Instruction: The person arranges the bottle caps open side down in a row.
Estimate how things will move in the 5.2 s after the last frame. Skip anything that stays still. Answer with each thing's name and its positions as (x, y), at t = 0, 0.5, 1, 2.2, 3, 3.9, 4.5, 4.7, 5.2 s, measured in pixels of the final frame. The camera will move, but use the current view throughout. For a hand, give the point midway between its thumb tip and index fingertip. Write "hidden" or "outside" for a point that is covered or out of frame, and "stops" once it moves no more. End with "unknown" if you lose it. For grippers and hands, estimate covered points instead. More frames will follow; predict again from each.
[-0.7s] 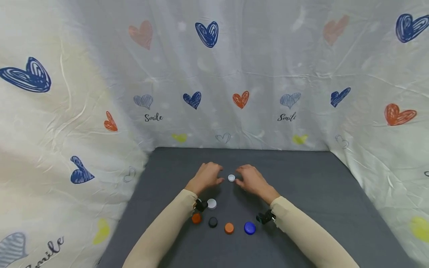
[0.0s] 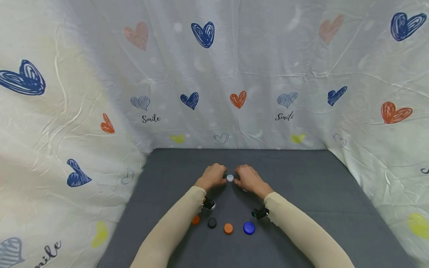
white bottle cap with green logo: (230, 178) (230, 178) (230, 178) (230, 175) (230, 190) stops
left hand: (225, 177) (225, 181) (226, 181) (227, 176) (227, 191) stops
right hand: (233, 177) (232, 181) (232, 181) (231, 177) (231, 191) (232, 191) stops

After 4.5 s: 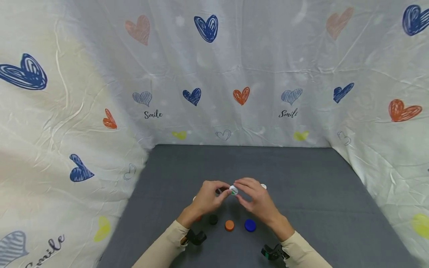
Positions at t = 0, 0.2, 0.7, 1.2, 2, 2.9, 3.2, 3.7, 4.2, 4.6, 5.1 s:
white bottle cap with green logo: (233, 191) (233, 191) (234, 190) (228, 196) (225, 201) stops
left hand: (230, 191) (230, 191) (231, 191) (226, 196) (222, 202) (232, 180) (237, 178) (243, 181) (244, 186) (244, 187) (243, 181)
right hand: (234, 192) (233, 192) (234, 192) (227, 197) (224, 202) (244, 181) unknown

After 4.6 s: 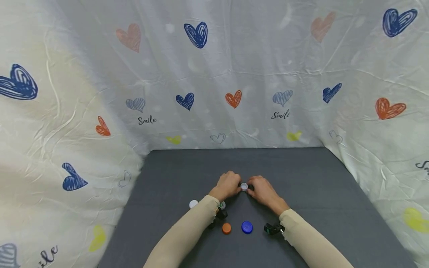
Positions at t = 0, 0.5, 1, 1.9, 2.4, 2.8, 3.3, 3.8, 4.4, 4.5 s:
small plain white bottle cap: (244, 186) (242, 182) (238, 178) (230, 183) (228, 187) (229, 185) (228, 186) (225, 187) (229, 189) (230, 189)
left hand: (239, 189) (239, 182) (235, 179) (227, 185) (224, 188) (222, 185) (224, 187) stops
right hand: (245, 188) (243, 184) (239, 180) (229, 185) (227, 189) (228, 187) (228, 188) (229, 189) stops

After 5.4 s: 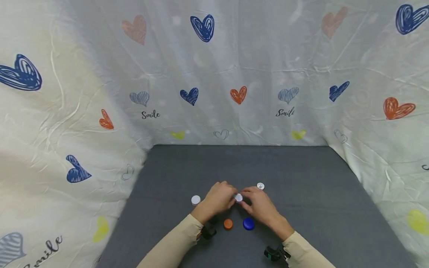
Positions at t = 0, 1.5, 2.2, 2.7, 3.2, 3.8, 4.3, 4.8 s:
white bottle cap with gray mark: (261, 186) (261, 186) (261, 186) (261, 186) (260, 186) (254, 179) (247, 178) (240, 180)
left hand: (235, 198) (250, 179) (257, 185) (256, 187) (256, 188) (252, 180) (245, 179) (237, 181)
right hand: (238, 199) (258, 181) (265, 185) (262, 189) (261, 189) (255, 182) (248, 180) (240, 182)

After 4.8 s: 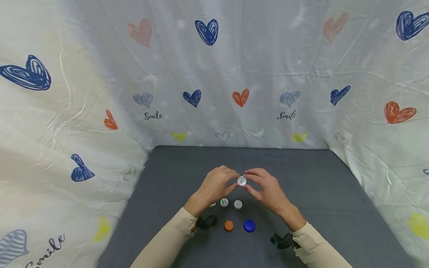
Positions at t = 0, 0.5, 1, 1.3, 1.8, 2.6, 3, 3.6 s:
white bottle cap with gray mark: (242, 181) (237, 187) (238, 186) (239, 186) (236, 184) (240, 187) (245, 188) (255, 198)
left hand: (238, 182) (234, 188) (233, 187) (235, 188) (234, 186) (233, 188) (242, 189) (251, 199)
right hand: (242, 183) (237, 189) (237, 189) (237, 188) (240, 188) (240, 189) (244, 191) (255, 200)

